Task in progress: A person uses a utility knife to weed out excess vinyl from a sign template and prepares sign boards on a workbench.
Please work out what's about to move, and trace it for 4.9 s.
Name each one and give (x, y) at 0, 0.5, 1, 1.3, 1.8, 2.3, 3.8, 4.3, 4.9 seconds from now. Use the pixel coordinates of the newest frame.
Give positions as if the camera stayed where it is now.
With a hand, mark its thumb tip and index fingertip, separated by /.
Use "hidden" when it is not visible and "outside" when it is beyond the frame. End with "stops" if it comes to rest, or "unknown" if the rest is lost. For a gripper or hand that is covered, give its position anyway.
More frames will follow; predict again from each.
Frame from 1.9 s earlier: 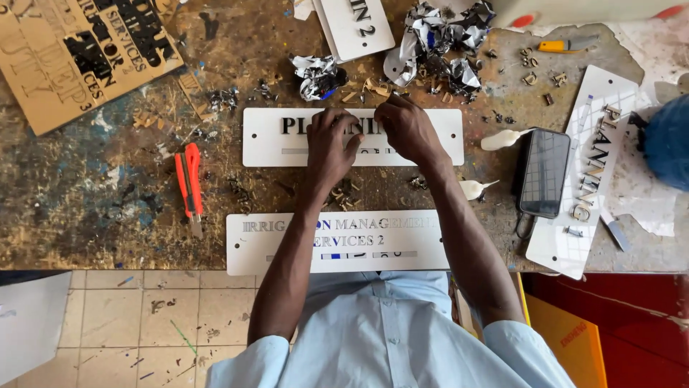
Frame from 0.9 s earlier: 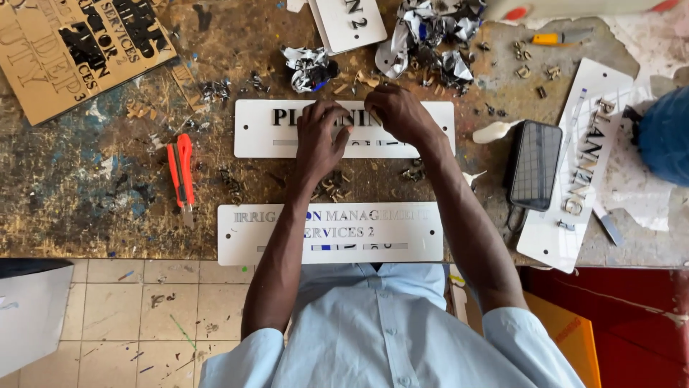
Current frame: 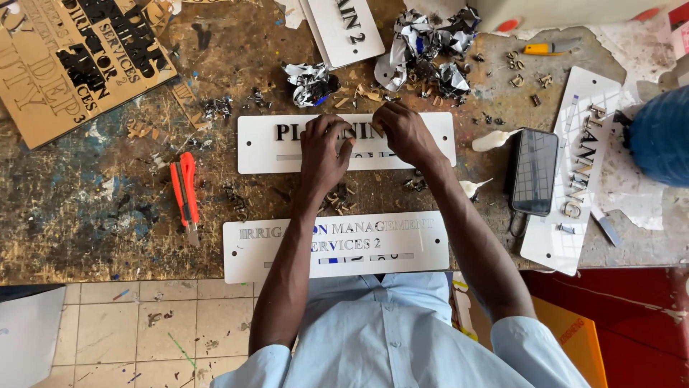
right hand: (379, 120)/(374, 125) (373, 118)/(366, 123) (376, 119)/(372, 128) (375, 120)/(371, 128) (375, 119)/(369, 125) (377, 118)/(370, 122) (377, 123)/(375, 128) (376, 122)/(372, 126) (397, 93)/(400, 86)

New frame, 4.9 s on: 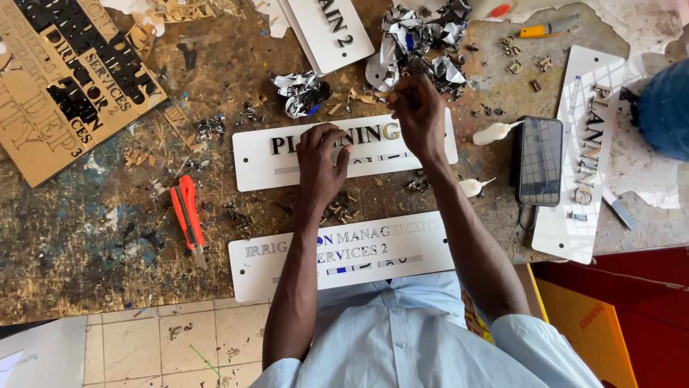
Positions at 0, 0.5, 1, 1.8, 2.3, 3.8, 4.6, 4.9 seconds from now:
right hand: (393, 95)/(396, 88) (404, 110)/(401, 105) (398, 121)/(396, 125) (407, 119)/(400, 124) (404, 117)/(397, 124) (405, 116)/(400, 125) (402, 113)/(402, 122) (397, 113)/(400, 125)

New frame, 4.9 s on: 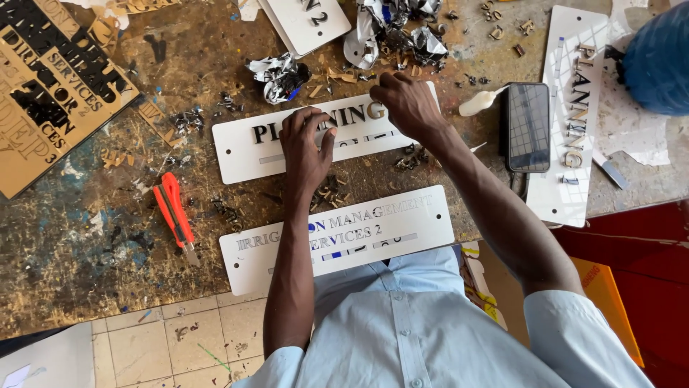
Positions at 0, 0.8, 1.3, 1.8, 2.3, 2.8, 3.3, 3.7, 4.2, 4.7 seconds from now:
right hand: (380, 89)/(383, 102) (389, 98)/(380, 96) (389, 93)/(381, 101) (380, 95)/(372, 96) (394, 69)/(395, 72) (369, 70)/(358, 62) (370, 72)/(355, 76) (398, 98)/(391, 95) (397, 110)/(396, 113) (397, 109)/(395, 112)

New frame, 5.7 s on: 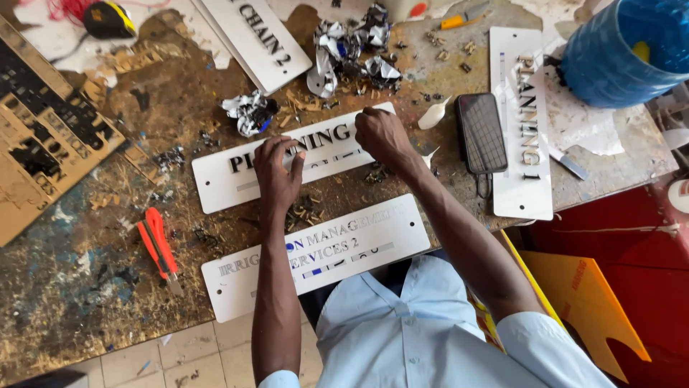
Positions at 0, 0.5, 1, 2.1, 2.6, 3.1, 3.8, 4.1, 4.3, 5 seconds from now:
left hand: (302, 150)/(298, 143) (299, 144)/(298, 138) (302, 143)/(299, 138) (301, 147)/(298, 140) (301, 147)/(297, 140) (293, 144)/(291, 135) (306, 157)/(311, 141) (334, 158)/(335, 136) (302, 148)/(299, 138) (273, 171)/(267, 164)
right hand: (367, 133)/(369, 135) (364, 126)/(361, 128) (365, 130)/(364, 130) (362, 106)/(360, 103) (333, 105)/(320, 101) (349, 138)/(346, 126) (320, 193)/(307, 182) (343, 182)/(322, 171) (337, 180)/(323, 166) (317, 190)/(287, 133)

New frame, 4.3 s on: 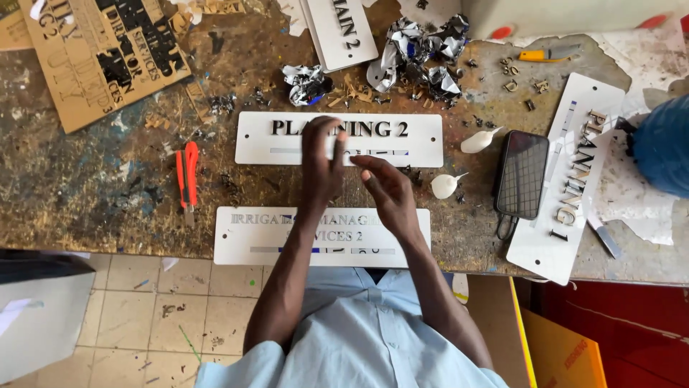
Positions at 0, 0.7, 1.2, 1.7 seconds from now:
white PLANNING 2 sign board: (339, 139) (340, 142) (319, 103) (274, 59)
left hand: (340, 134)/(341, 123) (308, 147)/(305, 139) (302, 150)/(296, 142) (281, 98)/(265, 92)
right hand: (363, 173)/(355, 156) (343, 178)/(333, 116) (331, 146)/(327, 85) (330, 140)/(347, 76)

